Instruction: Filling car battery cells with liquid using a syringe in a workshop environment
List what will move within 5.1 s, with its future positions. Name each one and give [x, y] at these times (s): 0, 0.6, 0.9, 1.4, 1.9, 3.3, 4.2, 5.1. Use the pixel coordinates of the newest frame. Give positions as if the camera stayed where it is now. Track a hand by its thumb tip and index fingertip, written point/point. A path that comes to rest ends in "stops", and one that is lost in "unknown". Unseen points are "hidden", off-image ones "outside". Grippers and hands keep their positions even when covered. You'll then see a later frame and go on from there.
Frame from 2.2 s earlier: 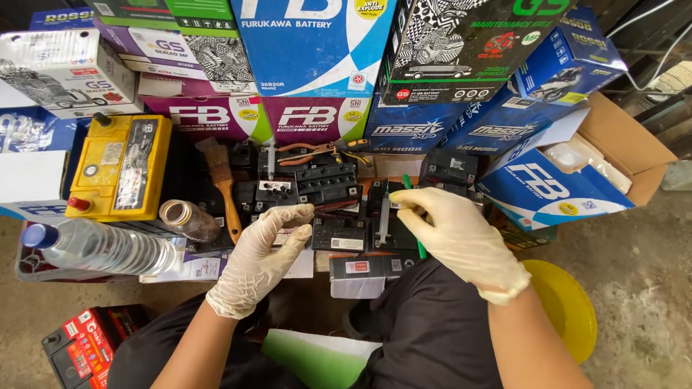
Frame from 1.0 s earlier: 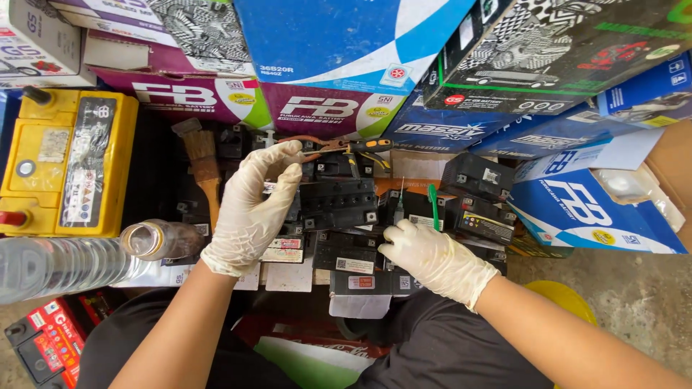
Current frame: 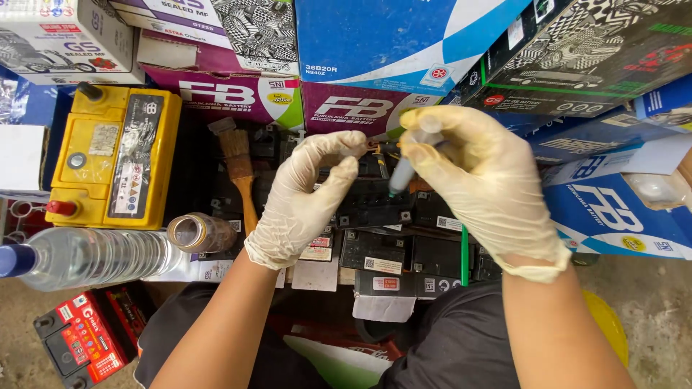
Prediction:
clear syringe with green needle hub: [407, 164] [377, 150] [391, 155] [383, 156] [377, 164] [373, 163] [373, 161] [378, 157]
left hand: [351, 164]/[356, 142] [376, 161]/[389, 141] [389, 164]/[399, 148] [383, 166]/[395, 144] [382, 170]/[394, 155] [376, 146]/[374, 172] [378, 146]/[375, 164] [376, 140]/[374, 172]
right hand: [406, 150]/[408, 125] [388, 133]/[380, 111] [400, 127]/[384, 115] [396, 127]/[378, 117] [384, 141]/[377, 130] [376, 148]/[359, 130] [378, 143]/[364, 132] [375, 136]/[369, 130]

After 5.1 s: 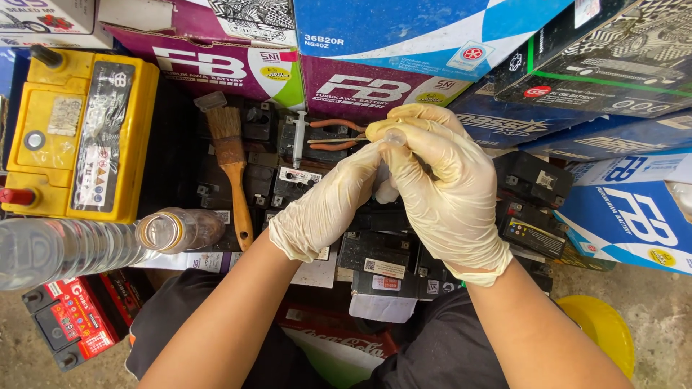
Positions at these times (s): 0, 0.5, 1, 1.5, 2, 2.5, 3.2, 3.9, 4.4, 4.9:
clear syringe with green needle hub: [389, 151] [386, 163] [384, 159] [378, 139] [378, 139] [381, 127] [376, 126] [379, 154] [388, 168] [388, 160]
left hand: [389, 145]/[384, 182] [363, 161]/[389, 129] [373, 156]/[394, 166] [366, 131]/[420, 128] [372, 144]/[406, 124] [380, 159]/[393, 121] [377, 179]/[398, 123] [359, 144]/[393, 154] [380, 160]/[384, 168] [374, 153]/[400, 146]
right hand: [389, 141]/[382, 131] [389, 144]/[375, 125] [391, 141]/[380, 119] [365, 160]/[371, 160] [361, 169]/[366, 169] [352, 172]/[359, 158] [343, 199]/[352, 186] [389, 138]/[378, 114] [390, 156]/[377, 139] [398, 143]/[382, 130]

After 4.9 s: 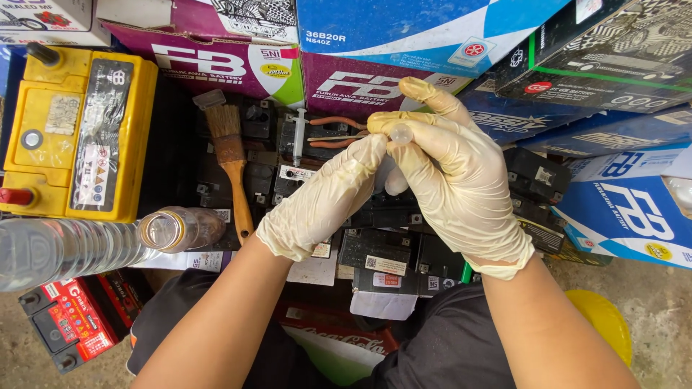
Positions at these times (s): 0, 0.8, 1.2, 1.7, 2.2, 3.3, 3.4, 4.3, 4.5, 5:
clear syringe with green needle hub: [390, 157] [397, 150] [400, 160] [397, 167] [431, 154] [247, 275] [235, 288] [221, 267] [218, 265] [229, 253]
left hand: [375, 150]/[401, 143] [387, 147]/[392, 179] [388, 151]/[416, 157] [386, 158]/[409, 133] [323, 147]/[350, 108] [192, 248]/[244, 238] [194, 246]/[250, 238] [187, 240]/[232, 235] [187, 239]/[230, 237] [196, 234]/[249, 224]
right hand: [401, 140]/[385, 127] [403, 127]/[389, 117] [410, 136]/[391, 129] [407, 147]/[394, 135] [468, 136]/[462, 121] [282, 352]/[273, 230] [249, 388]/[237, 261] [236, 305]/[239, 242] [236, 293]/[238, 249] [253, 270]/[244, 220]

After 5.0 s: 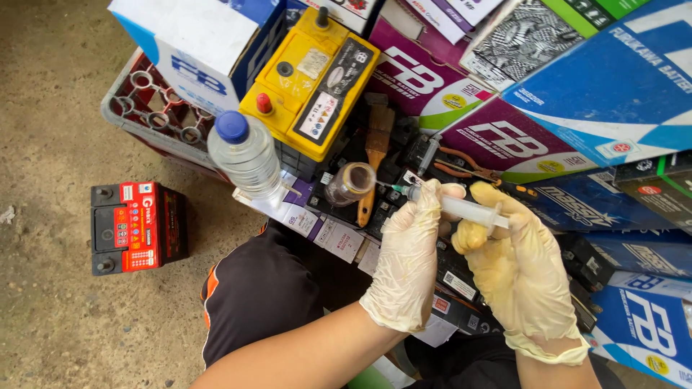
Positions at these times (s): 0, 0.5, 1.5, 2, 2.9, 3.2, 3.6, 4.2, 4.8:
clear syringe with green needle hub: [454, 206] [657, 216] [596, 194] [579, 197] [559, 201] [558, 200] [573, 194] [573, 190] [579, 193]
left hand: [430, 184]/[464, 193] [580, 267]/[583, 277] [580, 214]/[584, 196] [563, 216]/[572, 205] [549, 218]/[557, 207] [553, 190]/[545, 208] [584, 183]/[557, 214] [572, 178]/[549, 210] [583, 182]/[556, 214]
right hand: [513, 218]/[483, 187] [682, 215]/outside [618, 192]/[615, 173] [601, 194]/[593, 181] [574, 197]/[561, 187] [563, 197]/[566, 182] [582, 190]/[562, 172] [582, 182]/[578, 173] [593, 180]/[585, 175]

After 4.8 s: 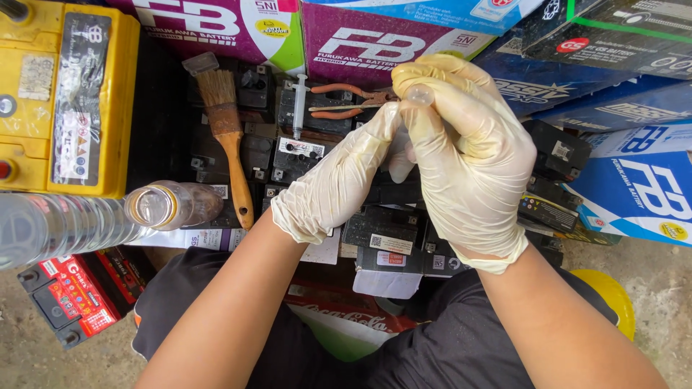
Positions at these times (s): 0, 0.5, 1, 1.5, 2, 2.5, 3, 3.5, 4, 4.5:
clear syringe with green needle hub: [407, 125] [403, 139] [417, 150] [419, 152] [410, 143] [412, 141] [410, 144] [415, 149] [436, 141] [425, 146]
left hand: [392, 113]/[402, 161] [391, 129]/[414, 101] [402, 142]/[434, 125] [406, 137]/[439, 144] [402, 136]/[430, 128] [399, 134]/[408, 169] [396, 133]/[415, 167] [402, 132]/[419, 181] [406, 135]/[425, 189] [390, 139]/[418, 129]
right hand: [413, 101]/[408, 92] [413, 112]/[402, 101] [420, 138]/[422, 121] [417, 140]/[406, 111] [411, 132]/[389, 100] [415, 124]/[392, 105] [408, 126]/[401, 93] [422, 132]/[408, 92] [459, 111]/[450, 81] [424, 136]/[423, 112]

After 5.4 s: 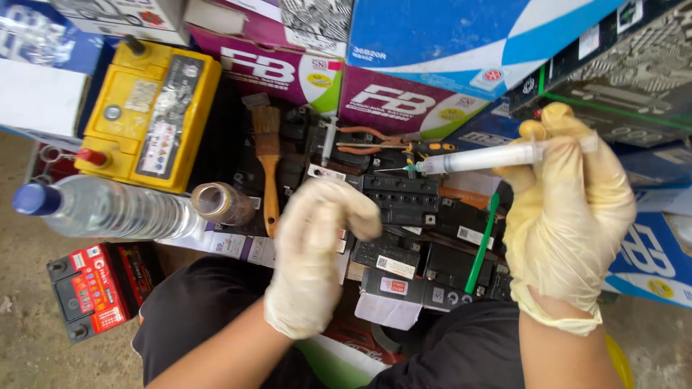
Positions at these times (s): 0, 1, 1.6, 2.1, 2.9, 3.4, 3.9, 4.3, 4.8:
clear syringe with green needle hub: [492, 158] [346, 216] [291, 204] [273, 201] [338, 152] [437, 163] [437, 139] [421, 137] [400, 150]
left hand: [340, 203]/[373, 214] [307, 191]/[335, 194] [248, 195]/[282, 193] [245, 190]/[277, 192] [293, 200]/[327, 186] [423, 192]/[424, 140] [421, 166]/[437, 144] [404, 163]/[416, 146] [393, 171]/[410, 152]
right hand: [556, 145]/[555, 126] [399, 254]/[361, 200] [332, 194]/[299, 186] [299, 192]/[286, 188] [382, 172]/[373, 134] [460, 151]/[450, 144] [446, 127]/[434, 105] [430, 125]/[420, 108] [399, 147]/[395, 138]

